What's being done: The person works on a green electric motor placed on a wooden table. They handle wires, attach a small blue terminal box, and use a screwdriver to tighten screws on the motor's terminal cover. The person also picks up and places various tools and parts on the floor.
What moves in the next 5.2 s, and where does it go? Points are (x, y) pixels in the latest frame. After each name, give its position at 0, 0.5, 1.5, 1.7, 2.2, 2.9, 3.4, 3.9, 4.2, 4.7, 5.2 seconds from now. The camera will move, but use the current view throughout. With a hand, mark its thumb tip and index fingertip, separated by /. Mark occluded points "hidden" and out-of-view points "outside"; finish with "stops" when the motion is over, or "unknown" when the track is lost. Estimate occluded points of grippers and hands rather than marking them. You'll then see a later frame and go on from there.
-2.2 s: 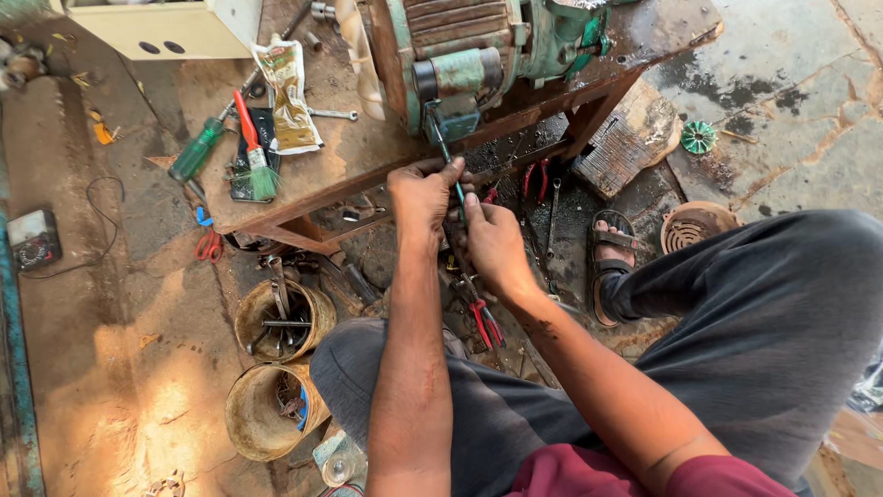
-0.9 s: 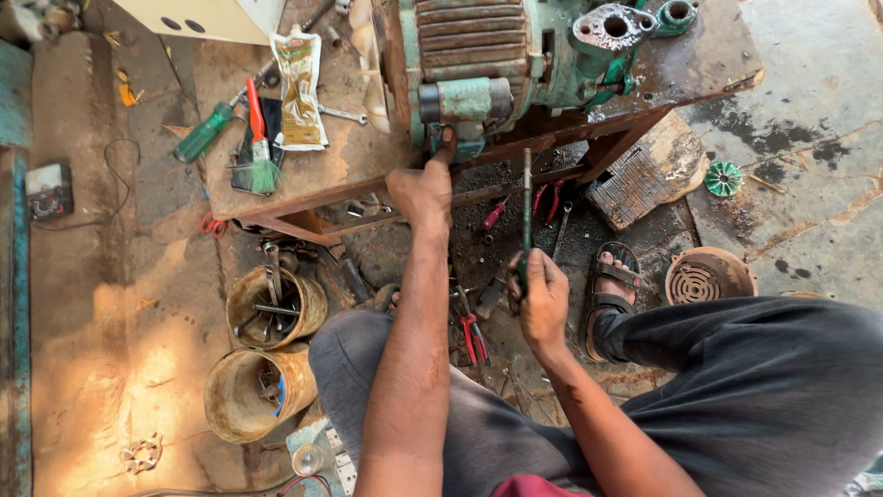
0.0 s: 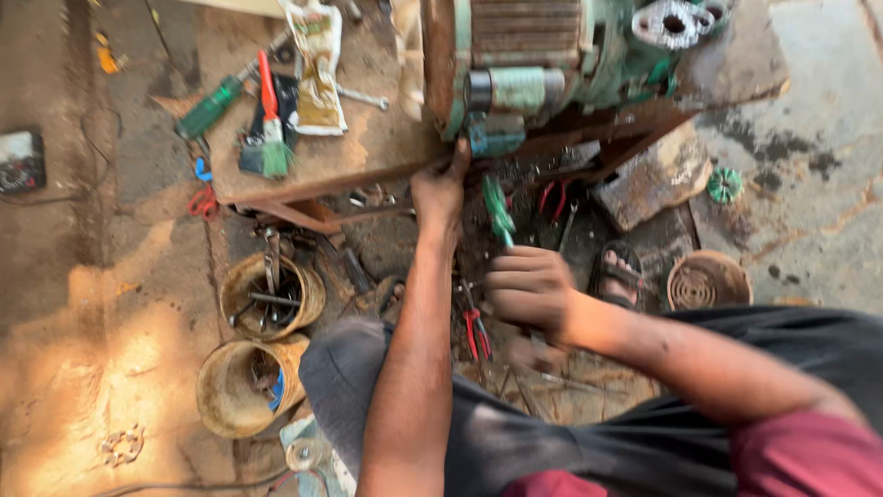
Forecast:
long green-handled screwdriver: (505, 237) (490, 225) (553, 209) hidden hidden hidden hidden hidden hidden (488, 232) (466, 220)
green electric pump motor: (552, 52) (552, 52) (552, 52) (552, 52) (560, 42) (562, 68) (522, 83) (520, 88) (507, 102) (540, 62) (540, 62)
small blue terminal box cover: (497, 135) (497, 135) (497, 135) (497, 135) (501, 134) (507, 131) (477, 124) (475, 129) (483, 140) stops
left hand: (462, 151)/(475, 162) (461, 152)/(473, 166) (456, 137)/(427, 127) (499, 141)/(415, 91) (493, 152)/(419, 70) (485, 134)/(438, 52) (487, 119)/(485, 141) (492, 113)/(493, 108) (483, 125)/(489, 139) (506, 262)/(499, 257) (480, 252)/(467, 235)
right hand: (519, 340)/(516, 314) (469, 354)/(489, 311) (512, 247)/(531, 253) (523, 148)/(570, 107) (501, 154)/(551, 63) (515, 147)/(585, 67) (513, 161)/(506, 146) (503, 148)/(497, 138) (551, 150)/(519, 159) (486, 174)/(465, 194) (464, 200)/(450, 211)

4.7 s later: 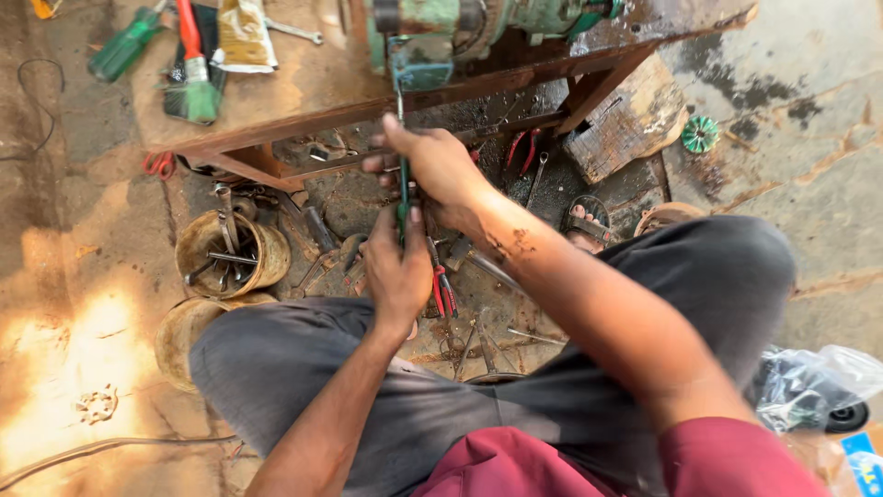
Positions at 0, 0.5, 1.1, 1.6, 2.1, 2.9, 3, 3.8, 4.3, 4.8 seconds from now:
long green-handled screwdriver: (403, 179) (379, 167) (382, 151) (382, 159) (378, 163) (381, 163) (384, 168) (386, 166) (390, 169) (391, 177)
left hand: (419, 210)/(418, 206) (387, 199)/(376, 181) (377, 176)/(394, 188) (373, 183)/(395, 200) (374, 193)/(403, 210) (391, 198)/(409, 215) (383, 197)/(412, 212) (394, 200)/(406, 205) (395, 196)/(419, 207) (391, 201)/(423, 206)
right hand: (396, 116)/(380, 141) (379, 146)/(369, 160) (380, 143)/(366, 155) (373, 137)/(375, 152) (384, 157)/(380, 159) (371, 157)/(380, 171) (373, 152)/(379, 169) (379, 146)/(386, 154) (379, 137)/(385, 147) (382, 120)/(391, 153)

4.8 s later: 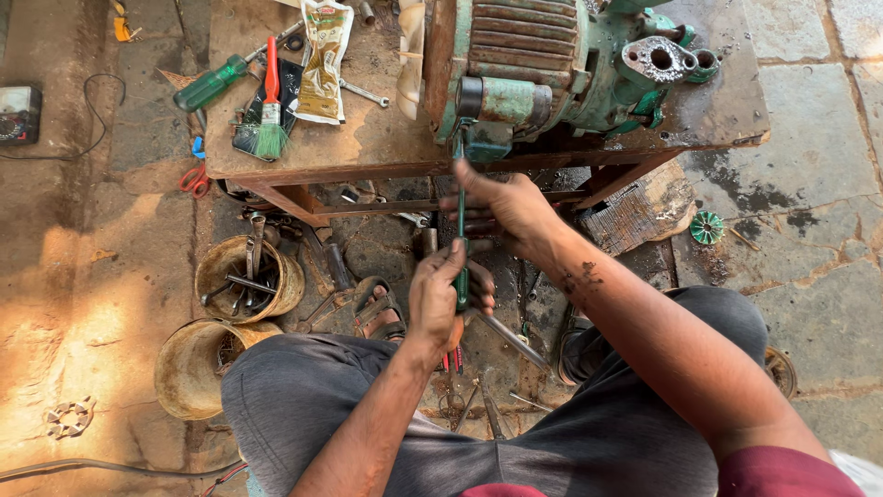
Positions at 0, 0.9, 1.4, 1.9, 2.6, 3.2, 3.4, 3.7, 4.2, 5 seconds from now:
long green-handled screwdriver: (461, 221) (403, 183) (430, 195) (448, 206) (425, 247) (389, 215) (414, 202) (434, 196) (445, 200) (465, 179)
small blue terminal box cover: (487, 141) (481, 169) (495, 198) (511, 188) (502, 181) (521, 90) (492, 77) (522, 80) (555, 75) (578, 89)
left hand: (460, 243)/(487, 252) (448, 202)/(441, 194) (471, 218)/(459, 199) (497, 239)/(481, 217) (460, 255)/(458, 238) (423, 244)/(417, 213) (433, 238)/(424, 214) (445, 228)/(442, 220) (458, 218)/(456, 224) (466, 216)/(462, 223)
right hand: (464, 169)/(458, 198) (491, 161)/(483, 172) (497, 194)/(491, 197) (522, 202)/(498, 192) (510, 225)/(504, 165) (498, 131)/(536, 68) (472, 119)/(501, 40) (487, 119)/(505, 39) (498, 119)/(512, 39) (500, 126)/(511, 41)

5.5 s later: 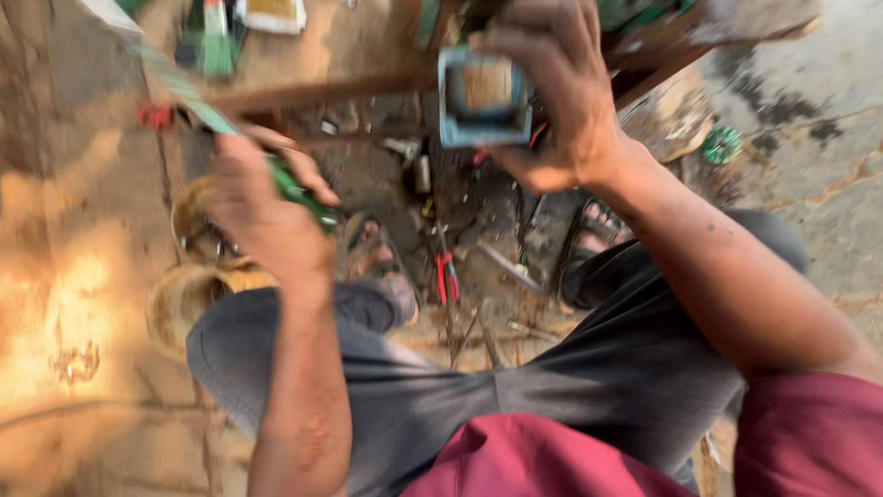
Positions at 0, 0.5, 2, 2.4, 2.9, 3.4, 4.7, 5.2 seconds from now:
long green-handled screwdriver: (241, 145) (142, 358) (343, 276) stops
small blue terminal box cover: (484, 97) (500, 215) (495, 180) (493, 186) (437, 177) stops
yellow bucket of wrenches: (210, 224) (210, 224) (155, 225) (129, 262) (139, 257) stops
yellow bucket with blue scrap: (190, 306) (190, 306) (206, 318) (186, 321) (175, 294) stops
dark metal cylinder: (330, 202) (330, 202) (330, 202) (330, 202) (331, 188) (305, 256) (316, 234) (316, 234)
rusty open-ended spanner: hidden hidden (234, 221) (234, 221) (234, 221) (290, 209) (325, 205) (325, 205)
thick round metal disc with hole: hidden hidden (206, 168) (206, 168) (206, 168) (206, 168) (284, 201) (270, 185)
left hand: (234, 149)/(283, 155) (167, 347)/(138, 353) (246, 263)/(249, 258) (213, 261)/(219, 250) (382, 195)/(350, 192) (333, 249)/(319, 260) (327, 220)/(318, 224) (291, 195)/(289, 194)
right hand: (480, 132)/(485, 48) (530, 225)/(531, 203) (520, 201)/(523, 187) (520, 194)/(525, 184) (401, 140)/(397, 96) (399, 135)/(378, 103) (402, 138)/(384, 105) (402, 138)/(386, 104)

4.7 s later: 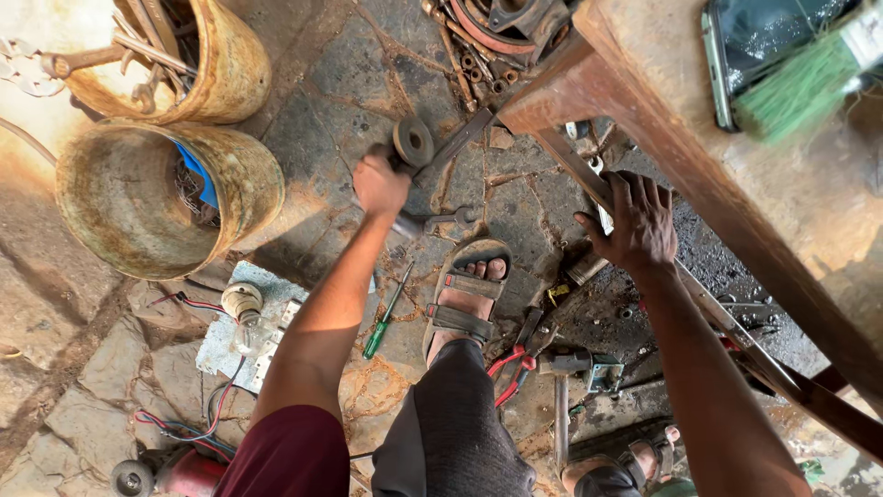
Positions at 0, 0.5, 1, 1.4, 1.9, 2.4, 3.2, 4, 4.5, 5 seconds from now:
thick round metal disc with hole: (413, 142) (417, 95) (337, 28) stops
flat steel file: (455, 144) (455, 144) (455, 144) (456, 134) (514, 191) stops
round pan of nuts and washers: (508, 19) (508, 19) (508, 19) (508, 19) (508, 19) outside (421, 59) (417, 75) stops
cast iron pump part with rods: (513, 14) (513, 14) (513, 14) (513, 14) (513, 14) (513, 14) (384, 73) (397, 103) outside outside
left hand: (406, 162)/(393, 152) (408, 97)/(406, 91) (420, 150)/(388, 160) (431, 147)/(434, 148) (476, 141)/(469, 136) (511, 29)/(492, 39) (359, 123)/(351, 119) (422, 53)/(409, 31) outside outside

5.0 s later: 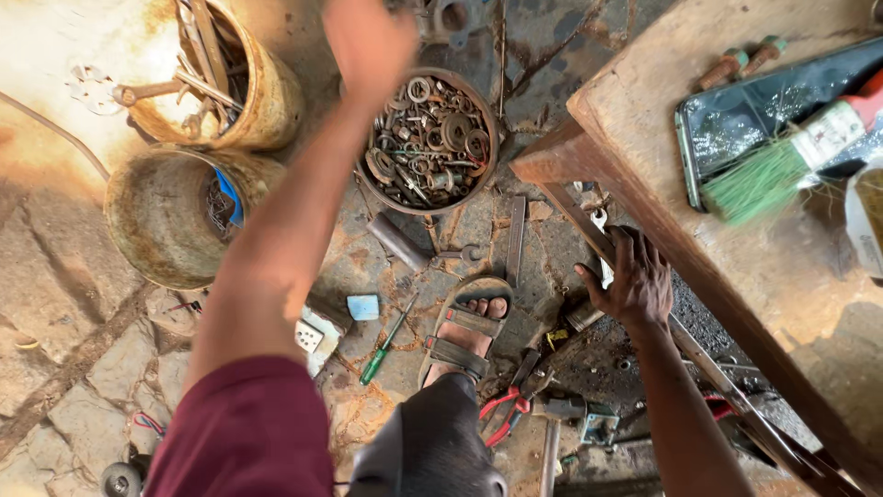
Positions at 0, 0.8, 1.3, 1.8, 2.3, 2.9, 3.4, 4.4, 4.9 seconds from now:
round pan of nuts and washers: (426, 141) (445, 224) (454, 241) stops
large flat metal washer: (455, 131) (455, 131) (451, 275) (428, 265) (385, 220) (420, 228) stops
left hand: (419, 53)/(387, 37) (387, 285)/(405, 270) (440, 283)/(440, 254) (430, 261)/(416, 250) (386, 208)/(365, 198) (456, 293)/(440, 294) (441, 306)/(438, 305) outside outside
right hand: (577, 268)/(615, 228) (578, 263)/(609, 231) (570, 273)/(606, 237) (573, 274)/(608, 241) (571, 273)/(608, 244) (573, 275)/(611, 245) (601, 287)/(636, 263) outside outside

